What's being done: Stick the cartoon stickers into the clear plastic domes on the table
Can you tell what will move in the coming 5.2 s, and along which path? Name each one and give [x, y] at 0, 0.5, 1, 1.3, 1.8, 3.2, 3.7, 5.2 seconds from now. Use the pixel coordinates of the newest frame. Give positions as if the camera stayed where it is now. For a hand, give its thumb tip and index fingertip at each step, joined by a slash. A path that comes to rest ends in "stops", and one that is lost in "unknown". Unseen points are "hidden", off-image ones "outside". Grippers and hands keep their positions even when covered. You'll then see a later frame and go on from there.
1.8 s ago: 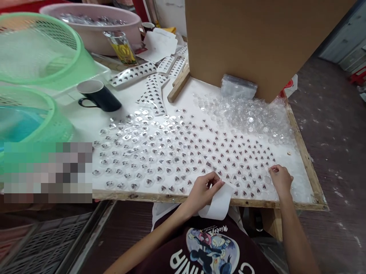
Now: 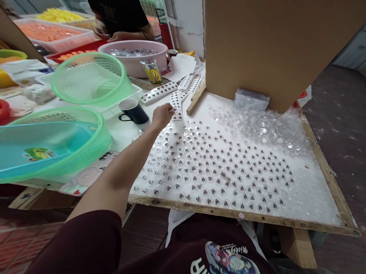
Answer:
cartoon sticker sheet: [177, 105] [218, 168] [224, 197] [227, 196] [228, 205] [237, 208] [236, 209] [241, 208]
left hand: [173, 112]/[173, 109] [226, 170]/[221, 170] [232, 175]/[223, 186] [231, 176]/[218, 187] [238, 186]/[225, 196] [234, 191]/[227, 198] [235, 190]/[228, 198] [243, 196]/[243, 199]

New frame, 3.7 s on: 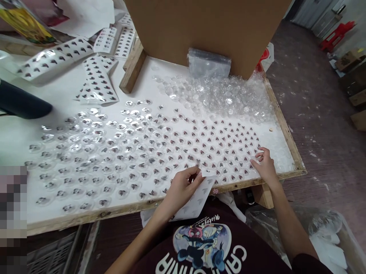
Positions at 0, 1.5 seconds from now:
cartoon sticker sheet: [197, 199] [205, 197]
left hand: [201, 174]/[195, 184] [210, 179]/[211, 181]
right hand: [252, 159]/[259, 150] [214, 179]/[222, 162]

